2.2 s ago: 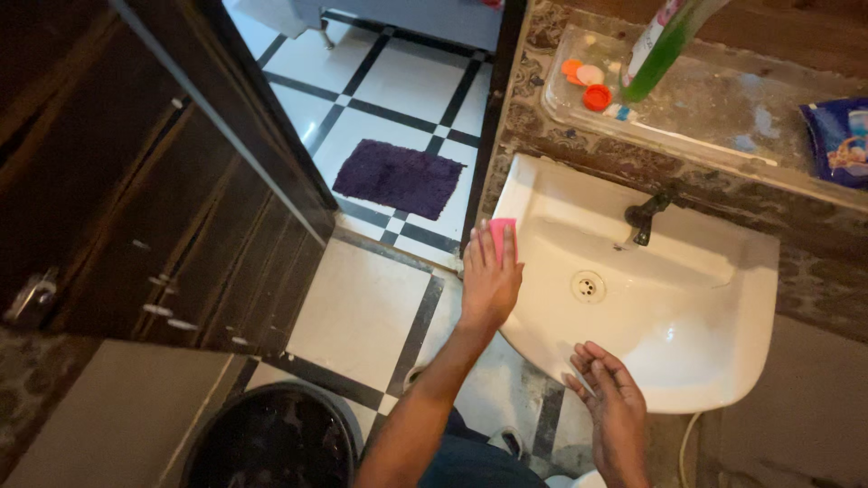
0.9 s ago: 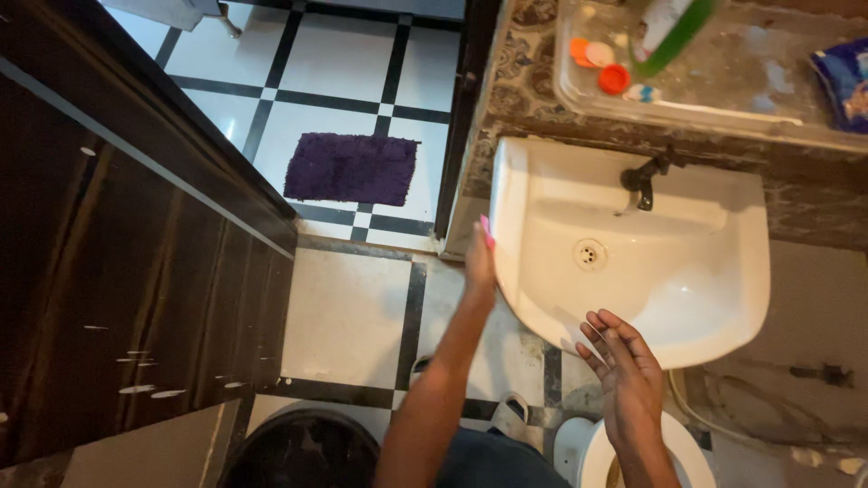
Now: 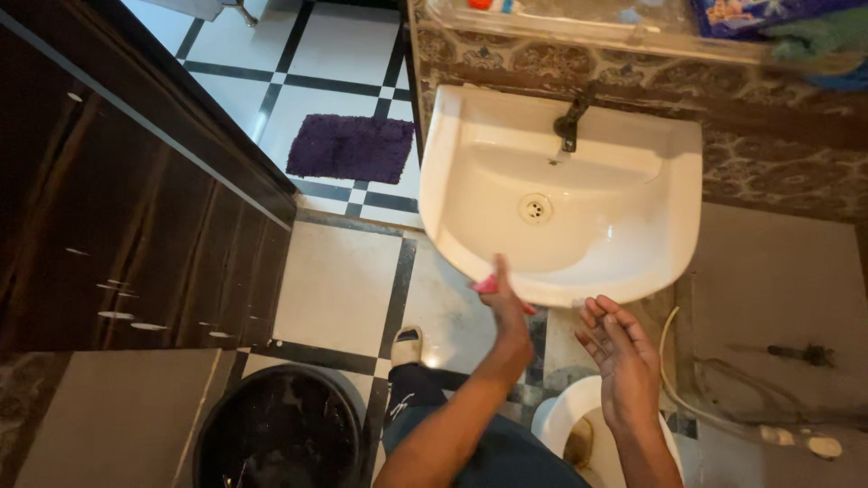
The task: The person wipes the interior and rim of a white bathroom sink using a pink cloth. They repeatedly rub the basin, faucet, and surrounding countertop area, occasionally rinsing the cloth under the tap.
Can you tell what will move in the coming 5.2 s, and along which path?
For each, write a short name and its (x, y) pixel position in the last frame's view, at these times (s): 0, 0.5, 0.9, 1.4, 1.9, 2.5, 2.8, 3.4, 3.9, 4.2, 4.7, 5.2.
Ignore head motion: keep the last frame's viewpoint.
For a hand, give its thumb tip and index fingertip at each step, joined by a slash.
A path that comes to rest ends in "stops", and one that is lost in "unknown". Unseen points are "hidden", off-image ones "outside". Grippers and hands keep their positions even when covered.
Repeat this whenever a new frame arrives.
pink cleaning cloth: (496, 290) (546, 313) (552, 316) (617, 291) (605, 312) (677, 275) (542, 279) (646, 265) (520, 265) (630, 256) (580, 271) (649, 204)
left hand: (491, 262)/(499, 263) (548, 274)/(547, 303) (563, 278)/(564, 279) (615, 313)/(618, 294) (576, 354)/(599, 306) (680, 309)/(684, 262) (543, 302)/(542, 257) (661, 289)/(645, 261) (534, 271)/(524, 267) (664, 281)/(642, 252) (594, 299)/(604, 284) (684, 243)/(666, 197)
right hand: (612, 318)/(601, 302) (648, 334)/(635, 315) (679, 344)/(669, 325) (718, 353)/(711, 335) (726, 353)/(717, 334) (754, 359)/(746, 343) (752, 344)/(746, 327) (733, 330)/(729, 316) (706, 306)/(700, 291) (705, 312)/(700, 297) (720, 311)/(715, 295) (723, 287)/(719, 277)

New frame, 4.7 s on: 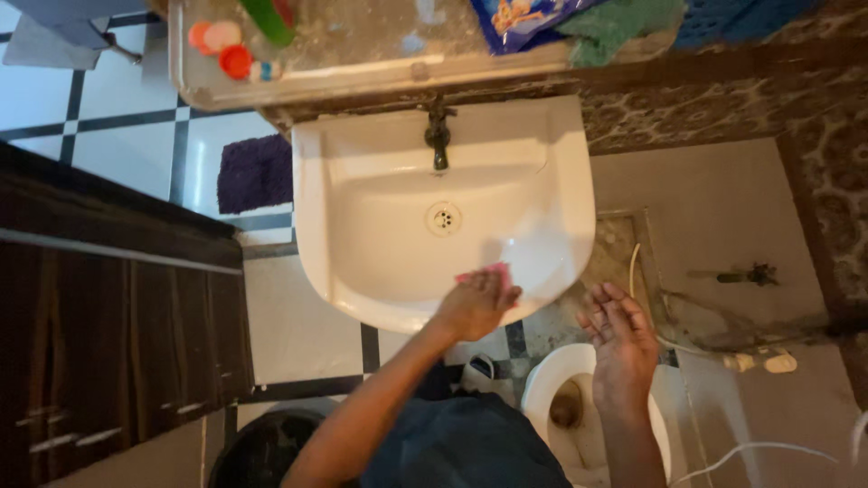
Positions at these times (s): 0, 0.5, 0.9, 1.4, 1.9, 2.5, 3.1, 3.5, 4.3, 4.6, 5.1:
pink cleaning cloth: (490, 279) (536, 196) (534, 182) (517, 191) (522, 232) (490, 253) (427, 278) (354, 238) (353, 209) (396, 215) (406, 214)
left hand: (508, 307)/(518, 286) (578, 229)/(551, 184) (566, 220)/(544, 172) (548, 219)/(536, 183) (528, 252)/(522, 224) (512, 273)/(512, 261) (465, 292)/(458, 293) (383, 273)/(373, 258) (373, 257)/(364, 244) (399, 237)/(405, 227) (412, 231)/(418, 215)
right hand: (615, 306)/(610, 287) (610, 282)/(609, 267) (603, 270)/(606, 258) (621, 282)/(623, 268) (586, 259)/(582, 240) (568, 264)/(564, 247) (566, 279)/(560, 263) (562, 287)/(553, 272) (480, 271)/(476, 253) (476, 275)/(470, 253) (487, 278)/(482, 260)

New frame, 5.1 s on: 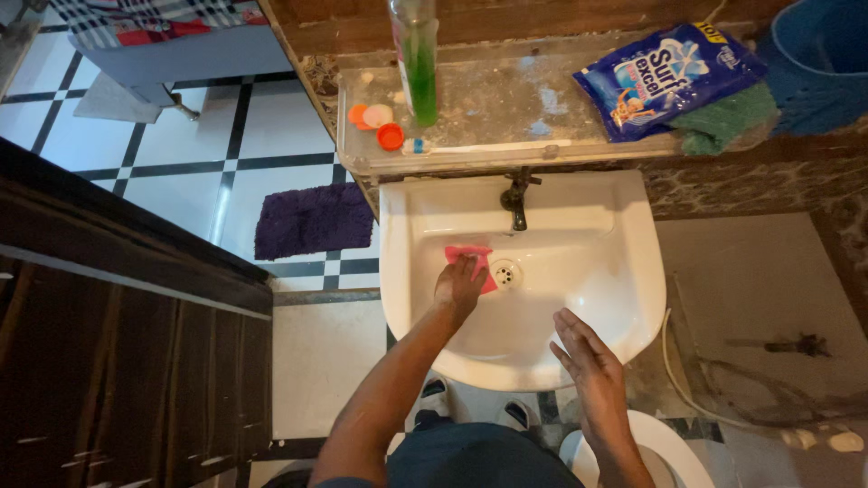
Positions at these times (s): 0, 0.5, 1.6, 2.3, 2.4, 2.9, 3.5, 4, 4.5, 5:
pink cleaning cloth: (469, 266) (471, 297) (586, 309) (564, 270) (558, 270) (549, 267) (550, 268) (542, 273) (548, 286) (601, 285)
left hand: (474, 282)/(480, 267) (486, 312)/(485, 296) (602, 320)/(597, 288) (583, 290)/(560, 258) (582, 280)/(553, 257) (578, 273)/(547, 255) (574, 285)/(550, 256) (556, 289)/(545, 257) (558, 308)/(550, 276) (614, 297)/(598, 267)
right hand: (577, 334)/(565, 316) (590, 345)/(578, 329) (652, 351)/(635, 334) (671, 335)/(657, 318) (672, 335)/(658, 319) (680, 337)/(666, 320) (688, 350)/(674, 332) (685, 358)/(670, 341) (676, 367)/(662, 350) (673, 375)/(661, 358)

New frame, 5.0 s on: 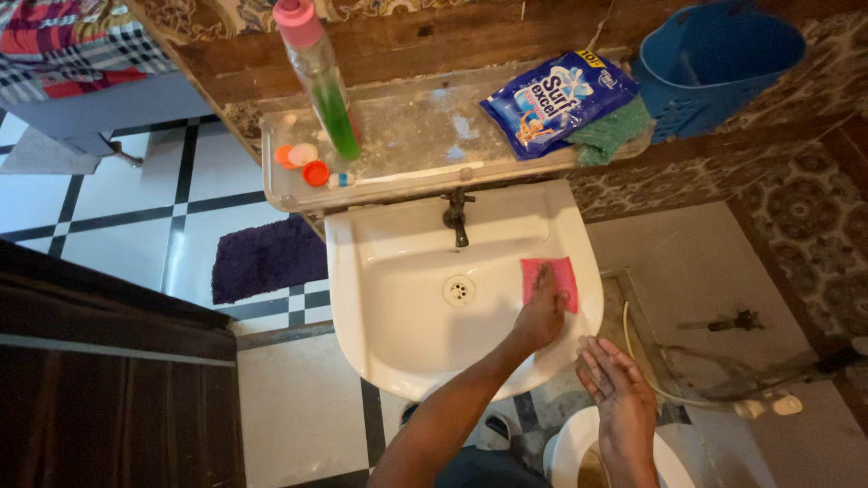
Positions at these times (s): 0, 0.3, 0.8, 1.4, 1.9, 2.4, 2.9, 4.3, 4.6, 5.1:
pink cleaning cloth: (549, 283) (532, 260) (543, 267) (571, 303) (597, 284) (587, 233) (575, 201) (504, 216) (538, 213) (538, 211)
left hand: (562, 293)/(545, 267) (552, 257)/(527, 243) (561, 270)/(533, 254) (586, 324)/(573, 291) (611, 325)/(621, 291) (597, 272)/(605, 239) (593, 231)/(593, 203) (524, 231)/(507, 205) (554, 233)/(549, 207) (554, 237)/(551, 206)
right hand: (614, 359)/(604, 344) (613, 368)/(602, 351) (611, 368)/(596, 352) (637, 385)/(625, 367) (651, 378)/(637, 361) (667, 356)/(650, 340) (650, 334)/(636, 322) (622, 283)/(606, 267) (627, 295)/(614, 277) (674, 317)/(652, 299)

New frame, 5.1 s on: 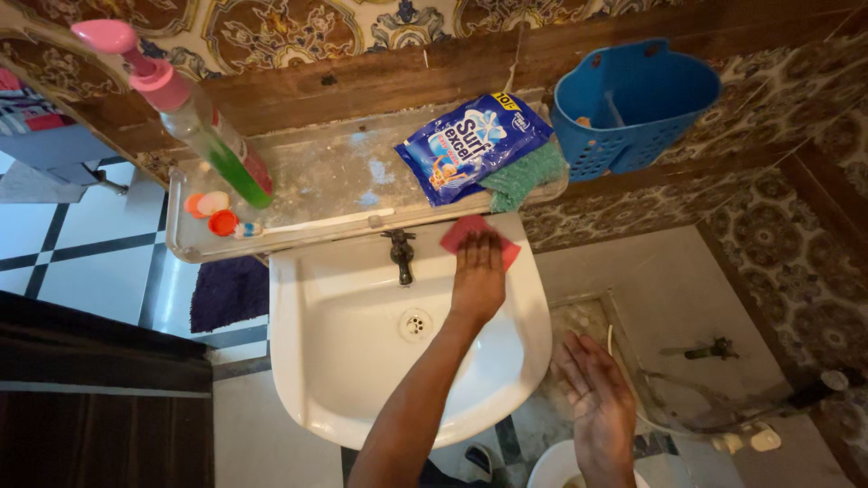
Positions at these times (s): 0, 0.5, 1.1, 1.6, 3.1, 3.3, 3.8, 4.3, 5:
pink cleaning cloth: (479, 243) (484, 248) (505, 244) (500, 227) (528, 370) (515, 370) (458, 398) (412, 411) (360, 397)
left hand: (496, 269)/(491, 237) (501, 274)/(497, 245) (527, 269)/(527, 239) (521, 252)/(519, 226) (543, 394)/(524, 351) (542, 383)/(514, 348) (491, 407)/(467, 397) (446, 425)/(418, 404) (391, 417)/(371, 404)
right hand: (596, 358)/(581, 337) (587, 371)/(574, 349) (595, 381)/(583, 362) (609, 388)/(598, 364) (606, 398)/(599, 374) (603, 400)/(594, 377) (573, 393)/(561, 371) (517, 382)/(508, 359) (468, 371)/(463, 353)

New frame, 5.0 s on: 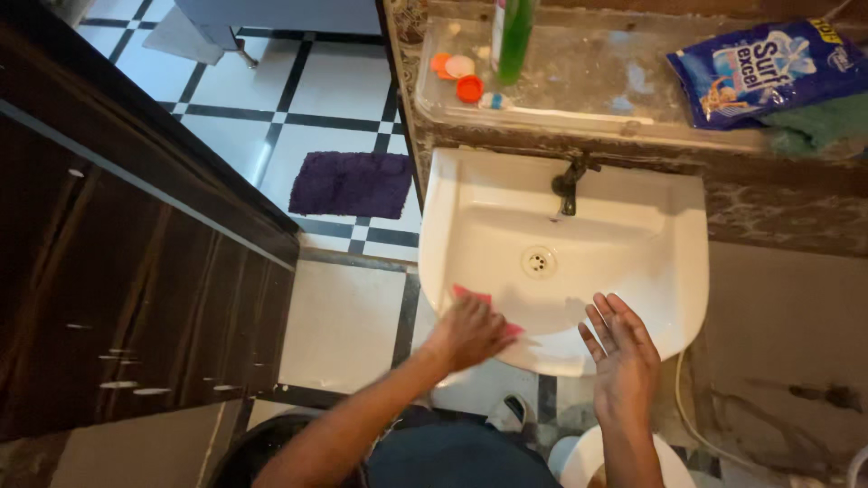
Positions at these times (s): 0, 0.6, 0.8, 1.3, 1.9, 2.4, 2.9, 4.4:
pink cleaning cloth: (484, 312) (447, 281) (445, 258) (455, 221) (477, 248) (485, 281) (502, 293) (606, 314)
left hand: (512, 338)/(492, 321) (461, 316)/(452, 304) (454, 301)/(446, 296) (451, 270)/(448, 248) (480, 260)/(484, 249) (478, 287)/(478, 290) (493, 294)/(496, 294) (600, 316)/(589, 312)
right hand: (621, 318)/(612, 300) (586, 310)/(582, 293) (584, 314)/(579, 297) (586, 330)/(584, 314) (592, 329)/(585, 314) (602, 315)/(595, 301) (624, 329)/(617, 314) (687, 331)/(678, 314)

